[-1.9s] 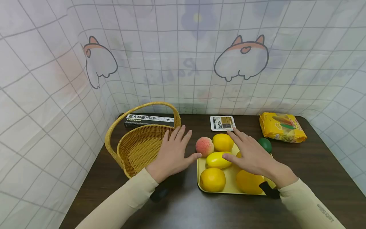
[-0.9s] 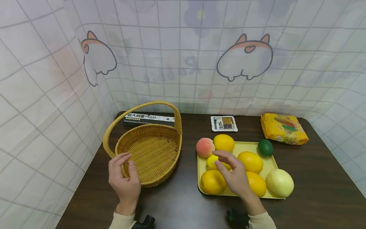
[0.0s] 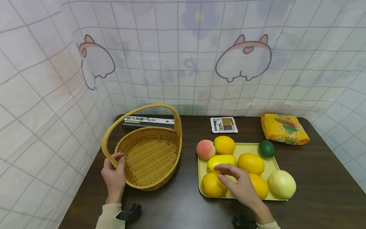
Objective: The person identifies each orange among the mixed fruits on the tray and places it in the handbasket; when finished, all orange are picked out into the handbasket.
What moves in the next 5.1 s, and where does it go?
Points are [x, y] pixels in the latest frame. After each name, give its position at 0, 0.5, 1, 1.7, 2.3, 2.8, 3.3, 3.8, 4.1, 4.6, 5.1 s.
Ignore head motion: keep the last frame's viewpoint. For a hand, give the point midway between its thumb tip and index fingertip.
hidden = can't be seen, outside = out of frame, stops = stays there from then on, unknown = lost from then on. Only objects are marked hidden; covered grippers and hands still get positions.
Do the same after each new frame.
orange: [213, 185] [213, 185] [211, 184] [211, 184] [211, 178] [200, 168] [177, 154] [156, 151] [149, 149] [145, 152] [140, 157]
right hand: [215, 169] [211, 178] [209, 180] [207, 181] [209, 173] [200, 162] [178, 150] [157, 147] [150, 144] [146, 146] [141, 152]

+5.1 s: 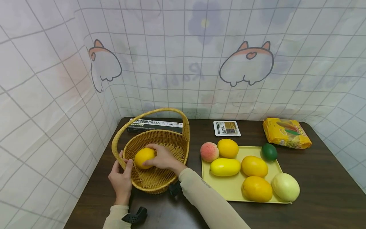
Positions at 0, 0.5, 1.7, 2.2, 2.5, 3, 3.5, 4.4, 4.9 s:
right hand: [145, 153] [144, 155] [159, 154] [181, 161] [190, 167] [207, 170] [223, 169] [260, 163] [261, 171]

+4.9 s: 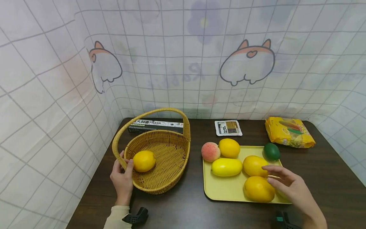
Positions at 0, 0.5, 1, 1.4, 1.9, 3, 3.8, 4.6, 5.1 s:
orange: [259, 190] [257, 189] [249, 189] [240, 189] [232, 188] [223, 187] [217, 176] [187, 161] [170, 163]
right hand: [263, 170] [257, 179] [249, 181] [239, 181] [230, 181] [221, 183] [216, 171] [188, 156] [172, 157]

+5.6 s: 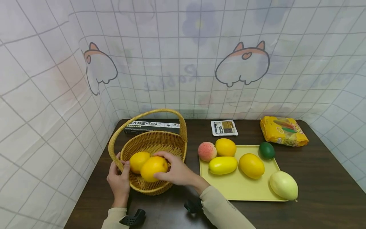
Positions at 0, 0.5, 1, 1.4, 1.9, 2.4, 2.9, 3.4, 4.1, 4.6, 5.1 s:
orange: [154, 169] [151, 173] [150, 176] [147, 177] [149, 177] stops
right hand: [154, 163] [150, 166] [148, 170] [146, 170] [149, 172] [153, 171] [154, 167] [163, 164] [199, 158] [227, 157] [252, 153]

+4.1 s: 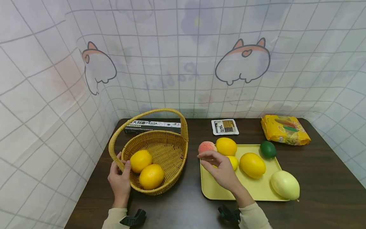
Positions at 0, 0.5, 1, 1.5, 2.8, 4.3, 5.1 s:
orange: [252, 165] [252, 165] [252, 165] [252, 165] [253, 162] [206, 156] [172, 161]
right hand: [199, 158] [227, 156] [252, 152] [250, 153] [251, 156] [207, 153] [174, 157]

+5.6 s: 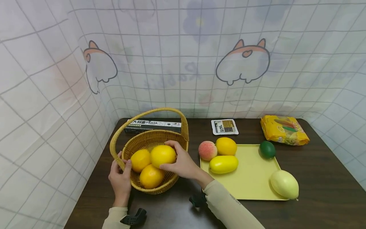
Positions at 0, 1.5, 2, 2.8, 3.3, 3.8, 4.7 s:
orange: [163, 156] [161, 149] [161, 149] [163, 150] stops
right hand: [164, 152] [160, 144] [160, 145] [167, 146] [189, 145] [205, 142] [229, 138]

